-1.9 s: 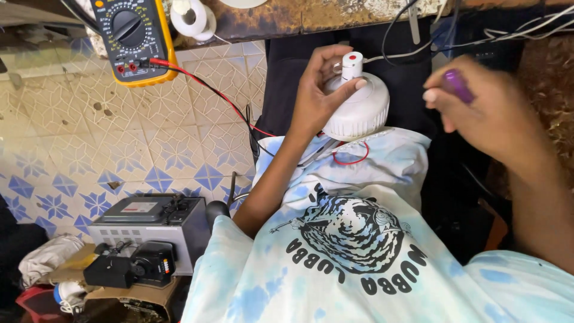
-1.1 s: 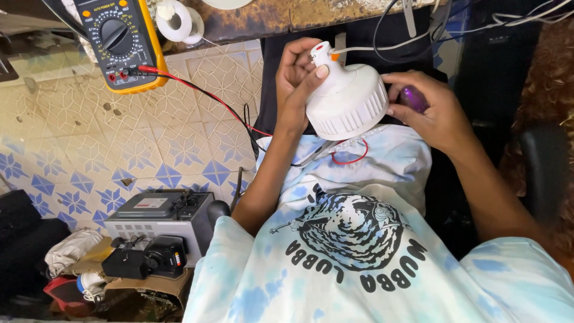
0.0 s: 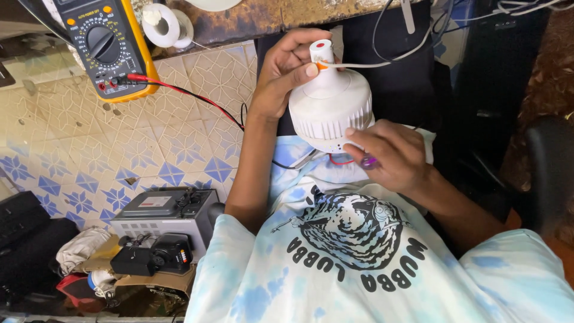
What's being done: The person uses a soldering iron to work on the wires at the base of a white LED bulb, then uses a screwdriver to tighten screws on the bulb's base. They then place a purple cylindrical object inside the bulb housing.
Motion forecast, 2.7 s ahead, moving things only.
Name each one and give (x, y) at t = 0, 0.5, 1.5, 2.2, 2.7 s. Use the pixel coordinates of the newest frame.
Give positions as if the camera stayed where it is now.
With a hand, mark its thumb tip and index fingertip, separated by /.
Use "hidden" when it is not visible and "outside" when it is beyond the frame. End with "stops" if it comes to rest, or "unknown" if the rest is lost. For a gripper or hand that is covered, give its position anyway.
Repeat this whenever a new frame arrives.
white LED bulb housing: (330, 100) (343, 105) (351, 88) (348, 76) (348, 76)
purple-handled screwdriver: (370, 161) (385, 132) (475, 28) (466, 43) (483, 64)
round LED board: (330, 145) (340, 148) (347, 134) (344, 127) (344, 127)
left hand: (317, 71)/(327, 37) (335, 81)/(356, 56) (336, 47)/(355, 25) (310, 14)/(313, 9) (324, 17)/(325, 1)
right hand: (345, 146)/(350, 132) (364, 114)/(363, 99) (506, 43)/(494, 18) (512, 54)/(489, 32) (550, 80)/(522, 58)

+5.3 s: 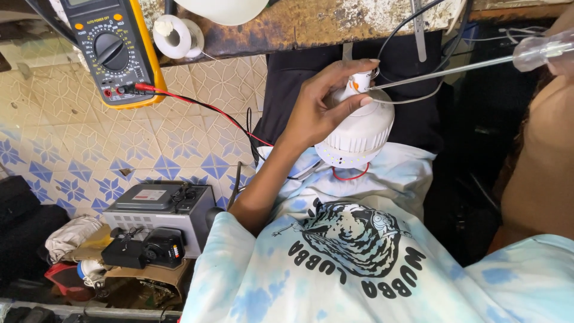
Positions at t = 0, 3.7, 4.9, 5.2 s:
left hand: (368, 98)/(373, 67) (376, 90)/(384, 65) (375, 83)/(385, 59) (374, 81)/(382, 56)
right hand: (535, 68)/(531, 72) (540, 89)/outside unknown

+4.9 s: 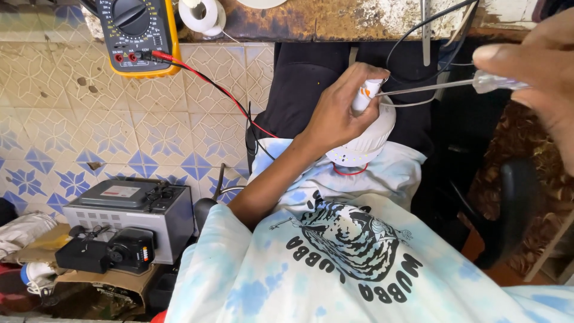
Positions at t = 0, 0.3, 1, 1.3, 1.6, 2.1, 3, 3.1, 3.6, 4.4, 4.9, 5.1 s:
white LED bulb housing: (368, 128) (364, 129) (365, 128) (364, 128) (383, 124) (388, 119) (383, 127) (381, 124) (375, 116) (371, 99) (367, 101) (366, 102)
purple-handled screwdriver: hidden hidden (489, 80) (494, 77) (533, 72) outside (496, 22) (498, 15) (488, 49) stops
round LED board: (350, 160) (348, 160) (349, 160) (348, 158) (356, 155) (359, 153) (356, 154) (356, 153) (347, 146) (365, 140) (360, 148) (338, 157)
left hand: (376, 98)/(387, 78) (375, 96)/(384, 75) (374, 96)/(386, 74) (373, 96)/(384, 73) (386, 91)/(375, 72) (385, 92)/(377, 71) (391, 89)/(380, 68) (391, 87)/(379, 66) (380, 78)/(375, 52) (357, 56)/(356, 33) (349, 60)/(348, 38) (349, 63)/(348, 40)

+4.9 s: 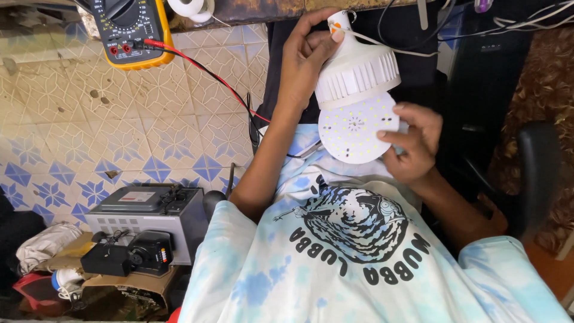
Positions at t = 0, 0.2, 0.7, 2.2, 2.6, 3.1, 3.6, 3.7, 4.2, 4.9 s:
white LED bulb housing: (355, 70) (354, 71) (351, 75) (381, 57) (377, 65) (354, 76) stops
round LED board: (358, 127) (335, 137) (353, 126) (360, 136) (358, 134) (353, 138) (339, 103) (306, 82) (313, 64) (295, 87)
purple battery pack: hidden hidden hidden (388, 93) (396, 89) (397, 91) (386, 94) (383, 92) (369, 93) (352, 82)
left hand: (339, 36)/(336, 14) (339, 39)/(336, 15) (334, 39)/(334, 16) (371, 110)/(374, 73) (337, 131)/(369, 101) (344, 121)/(348, 121) (322, 93)/(324, 86) (313, 77)/(311, 70) (288, 48)/(290, 39) (273, 58)/(296, 52)
right hand: (392, 132)/(382, 133) (348, 164)/(340, 162) (358, 115)/(386, 95) (394, 84)/(396, 61) (403, 81)/(408, 57) (407, 81)/(410, 63) (392, 87)/(407, 67) (388, 89)/(406, 72) (368, 93)/(371, 77) (359, 82)/(358, 64)

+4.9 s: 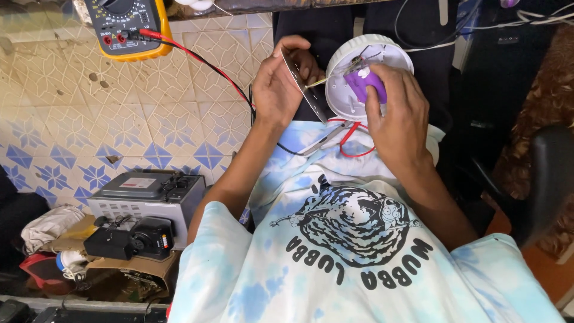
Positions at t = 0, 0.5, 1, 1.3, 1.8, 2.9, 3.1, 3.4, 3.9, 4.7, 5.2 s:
round LED board: (303, 84) (311, 85) (342, 124) (363, 142) (369, 147) (348, 139) stops
purple battery pack: (365, 84) (378, 91) (390, 86) (371, 77) (392, 76) (354, 76) (353, 74) (356, 72) (362, 66) (352, 76) (346, 80)
left hand: (282, 56)/(306, 49) (279, 53)/(290, 59) (314, 107)/(326, 108) (348, 147)/(361, 141) (368, 151)/(369, 148) (330, 89)/(327, 70) (350, 81)/(343, 39) (351, 64)/(358, 36) (352, 55)/(357, 39) (348, 53)/(356, 42) (343, 52)/(352, 44)
right hand: (372, 84)/(373, 65) (389, 92)/(389, 72) (404, 89)/(415, 67) (378, 83)/(387, 66) (402, 79)/(425, 52) (364, 79)/(364, 62) (366, 82)/(365, 55) (374, 84)/(363, 63) (420, 68)/(419, 60) (348, 100)/(358, 55) (346, 95)/(352, 57)

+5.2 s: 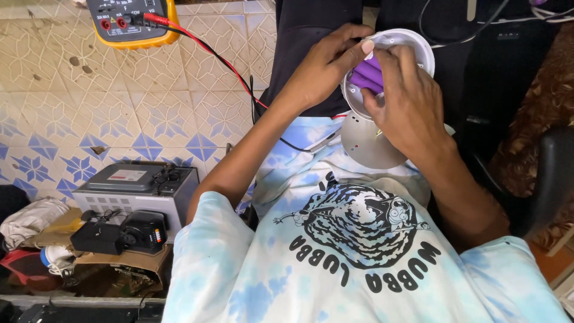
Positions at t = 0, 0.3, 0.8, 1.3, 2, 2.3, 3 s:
purple battery pack: (367, 74) (365, 73) (368, 75) (370, 72) (379, 73) (380, 75) (383, 76)
left hand: (368, 45)/(375, 36) (366, 44)/(373, 36) (367, 43)/(374, 37) (368, 44)/(374, 35) (363, 72)/(369, 34) (370, 64)/(371, 41) (376, 68)/(374, 37)
right hand: (365, 91)/(375, 50) (361, 93)/(374, 51) (361, 88)/(375, 49) (372, 85)/(382, 48) (408, 80)/(429, 50) (402, 78)/(427, 54) (421, 58)/(444, 46)

